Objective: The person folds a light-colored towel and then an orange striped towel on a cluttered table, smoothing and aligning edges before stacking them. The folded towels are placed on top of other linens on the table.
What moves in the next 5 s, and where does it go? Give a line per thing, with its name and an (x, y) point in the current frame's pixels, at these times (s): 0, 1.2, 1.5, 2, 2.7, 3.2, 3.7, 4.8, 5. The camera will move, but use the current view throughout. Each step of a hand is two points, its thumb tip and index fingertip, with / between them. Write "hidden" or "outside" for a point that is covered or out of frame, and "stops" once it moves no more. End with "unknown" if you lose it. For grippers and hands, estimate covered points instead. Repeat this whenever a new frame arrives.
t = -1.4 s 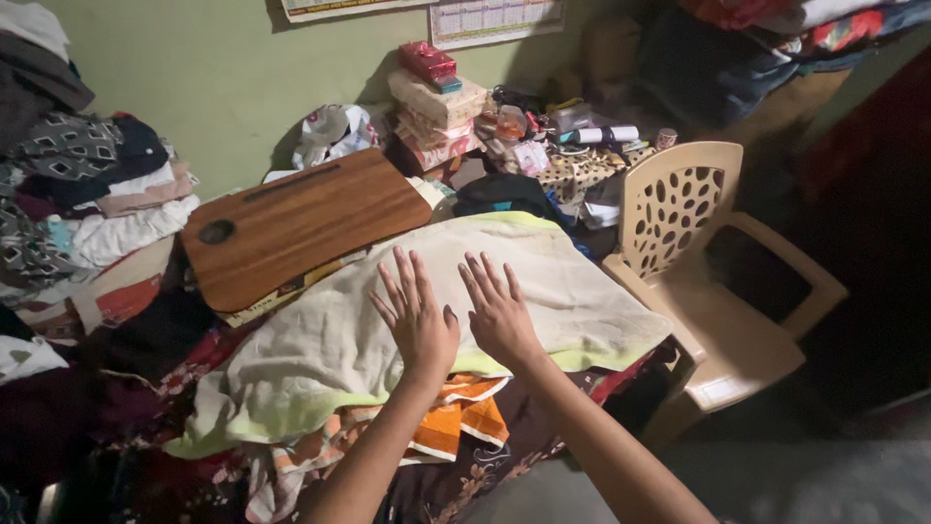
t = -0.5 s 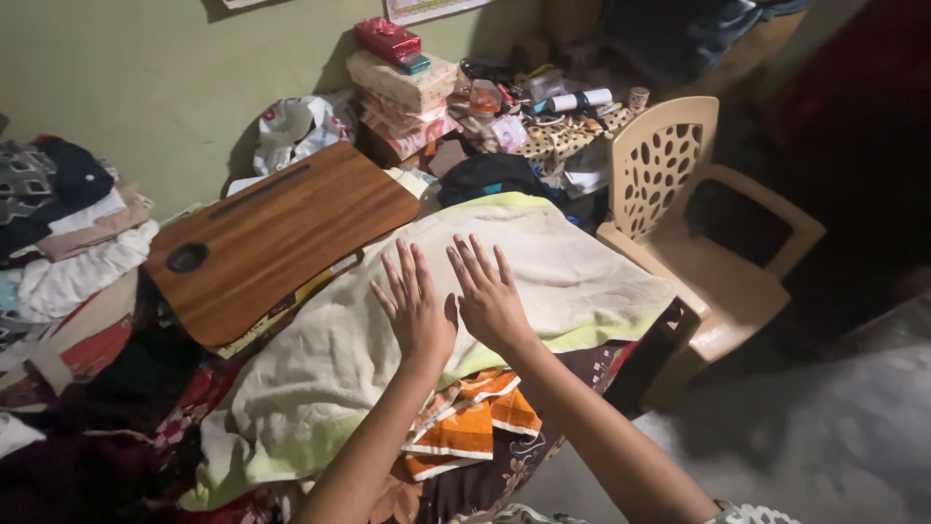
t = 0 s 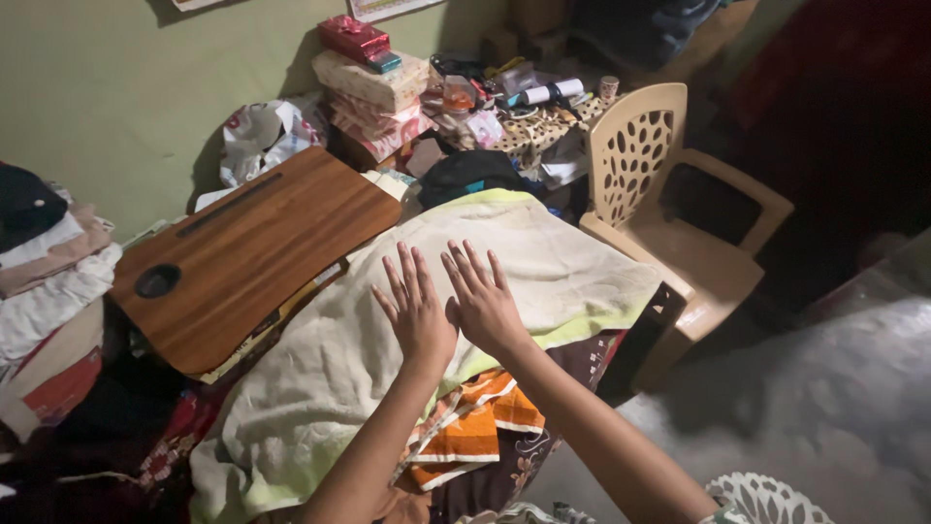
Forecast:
cream towel with lime-green border: (422, 323) (422, 323) (422, 323) (422, 323) (422, 323) (424, 293) (424, 289) (448, 293) (457, 282)
left hand: (453, 302)/(412, 251) (446, 313)/(426, 262) (444, 306)/(426, 262) (439, 348)/(425, 295) (446, 397)/(428, 330) (403, 367)/(382, 316) (436, 304)/(404, 287) (461, 364)/(462, 321) (450, 364)/(469, 328)
right hand: (454, 301)/(446, 253) (457, 318)/(445, 269) (450, 320)/(440, 274) (508, 355)/(490, 312) (524, 363)/(511, 325) (492, 380)/(466, 345) (516, 372)/(513, 325) (472, 363)/(481, 320) (473, 374)/(483, 331)

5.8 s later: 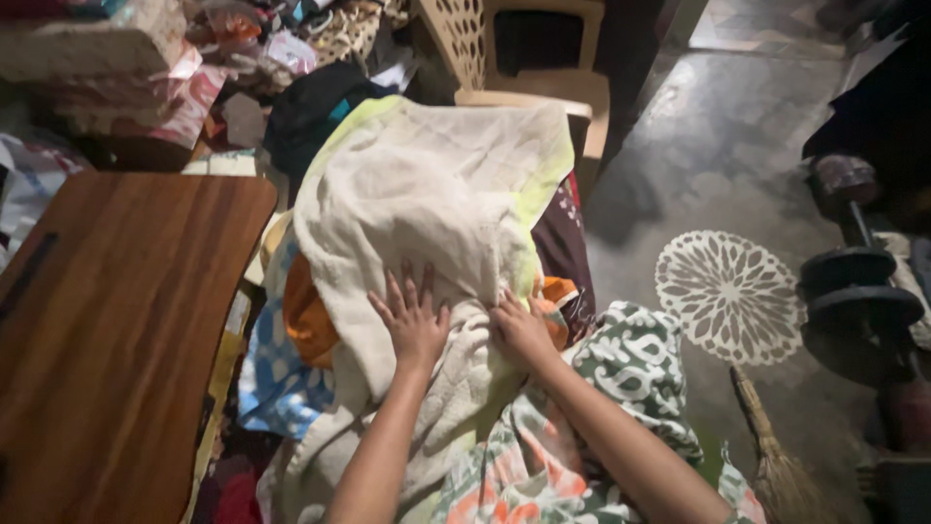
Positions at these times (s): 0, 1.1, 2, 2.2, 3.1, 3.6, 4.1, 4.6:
cream towel with lime-green border: (425, 269) (422, 262) (424, 253) (427, 259) (410, 252) (411, 245) (418, 234) (400, 226)
left hand: (446, 307)/(426, 265) (339, 278)/(344, 262) (460, 310)/(448, 272) (458, 308)/(450, 272) (440, 301)/(439, 289) (457, 352)/(445, 322) (438, 313)/(434, 266) (465, 246)/(465, 208)
right hand: (494, 332)/(491, 315) (493, 326)/(512, 280) (506, 324)/(505, 279) (508, 320)/(520, 281) (473, 318)/(472, 304) (487, 265)/(489, 264) (499, 273)/(498, 256) (450, 341)/(438, 323)

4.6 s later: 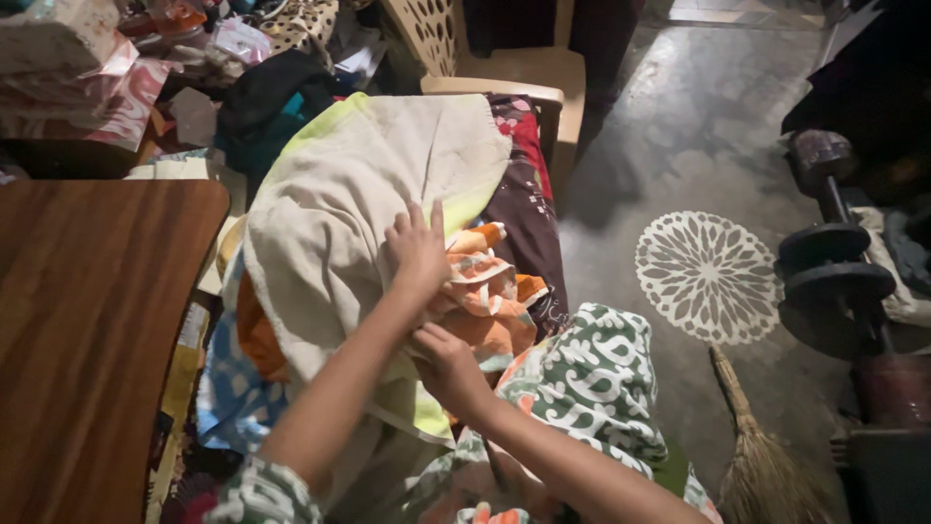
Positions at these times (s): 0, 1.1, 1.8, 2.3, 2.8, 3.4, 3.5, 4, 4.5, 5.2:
cream towel with lime-green border: (356, 240) (352, 277) (301, 334) (397, 193) (451, 166) (408, 260) (401, 252) (366, 259) (387, 254) (398, 256)
left hand: (436, 251)/(435, 209) (387, 244)/(378, 223) (271, 278)/(290, 274) (174, 24)/(182, 20) (220, 260)/(239, 243) (280, 337)/(254, 328) (284, 338)/(263, 326) (7, 353)/(23, 353) (396, 377)/(399, 368) (370, 277)/(361, 235)
right hand: (417, 359)/(403, 342) (427, 334)/(440, 261) (468, 305)/(459, 287) (617, 61)/(565, 86) (621, 188)/(612, 175) (437, 378)/(410, 328) (437, 401)/(404, 353) (450, 385)/(413, 347) (431, 336)/(409, 324) (392, 370)/(395, 366)

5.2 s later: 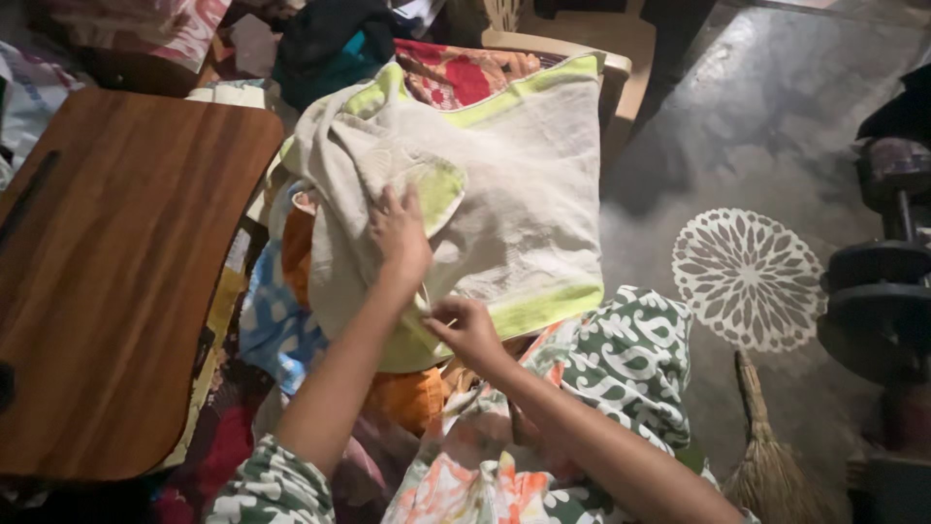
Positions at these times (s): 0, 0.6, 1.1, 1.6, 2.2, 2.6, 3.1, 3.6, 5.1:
cream towel with lime-green border: (444, 211) (443, 203) (451, 210) (447, 209) (454, 185) (448, 185) (469, 193) (435, 202) (436, 211)
left hand: (412, 229)/(409, 185) (519, 249)/(530, 234) (490, 296)/(522, 268) (499, 309)/(506, 296) (432, 267)/(432, 261) (368, 248)/(366, 240) (384, 263)/(390, 242) (429, 256)/(428, 236) (385, 287)/(398, 262)
right hand: (424, 322)/(428, 319) (467, 331)/(474, 286) (532, 276)/(535, 278) (515, 278)/(520, 281) (544, 283)/(545, 260) (587, 251)/(590, 238) (643, 216)/(660, 197) (452, 306)/(452, 268) (486, 272)/(481, 269)

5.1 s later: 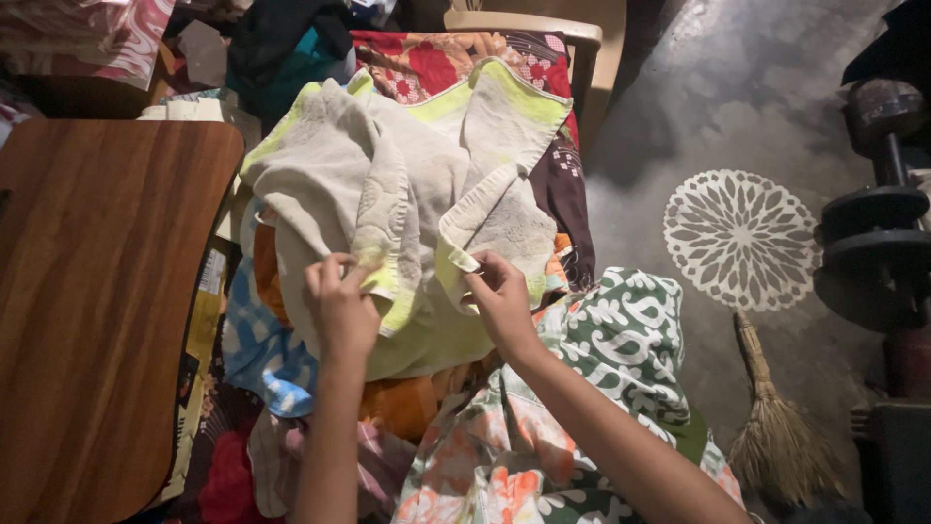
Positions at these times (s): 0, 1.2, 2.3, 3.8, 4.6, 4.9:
cream towel with lime-green border: (407, 211) (404, 220) (366, 213) (351, 242) (435, 102) (430, 45)
left hand: (362, 294)/(373, 268) (408, 281)/(403, 245) (437, 308)/(426, 310) (369, 175)/(391, 150) (276, 46)/(290, 40) outside
right hand: (465, 272)/(459, 268) (439, 245)/(435, 255) (465, 58)/(441, 48) (385, 172)/(400, 155) outside outside

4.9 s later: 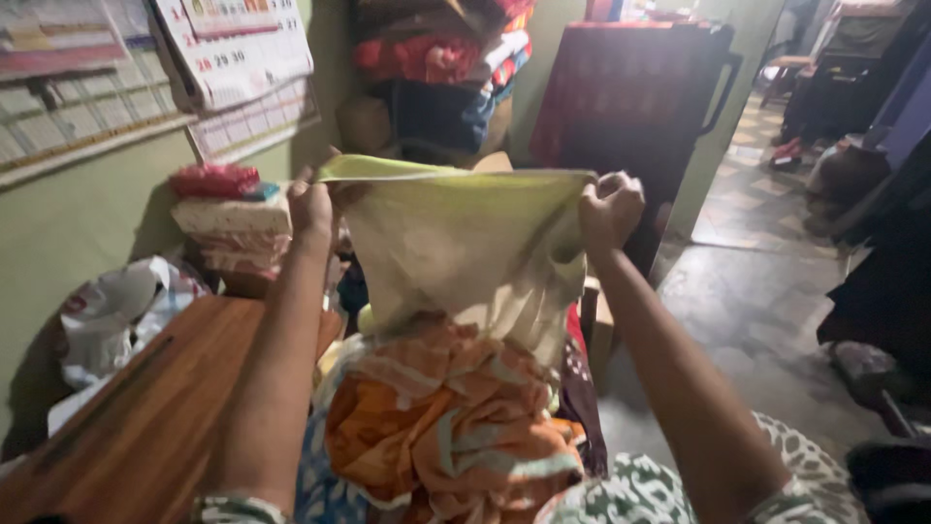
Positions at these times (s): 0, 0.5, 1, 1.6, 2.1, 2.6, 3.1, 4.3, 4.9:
cream towel with lime-green border: (458, 247) (477, 276) (461, 96) (450, 342) (452, 344) (481, 323) (485, 313) (494, 326) (497, 329)
left hand: (319, 179)/(327, 147) (390, 136)/(382, 136) (274, 60)/(264, 3) (262, 412)/(259, 402) (262, 399)/(275, 388) (452, 339)/(459, 318) (497, 365)/(498, 330) (458, 393)/(460, 378) (458, 397)/(463, 387)
right hand: (593, 178)/(597, 186) (592, 180)/(602, 181) (650, 144)/(664, 143) (669, 402)/(676, 396) (675, 400)/(686, 402) (502, 356)/(501, 336) (514, 352)/(513, 347) (468, 383)/(466, 370) (469, 389)/(468, 380)

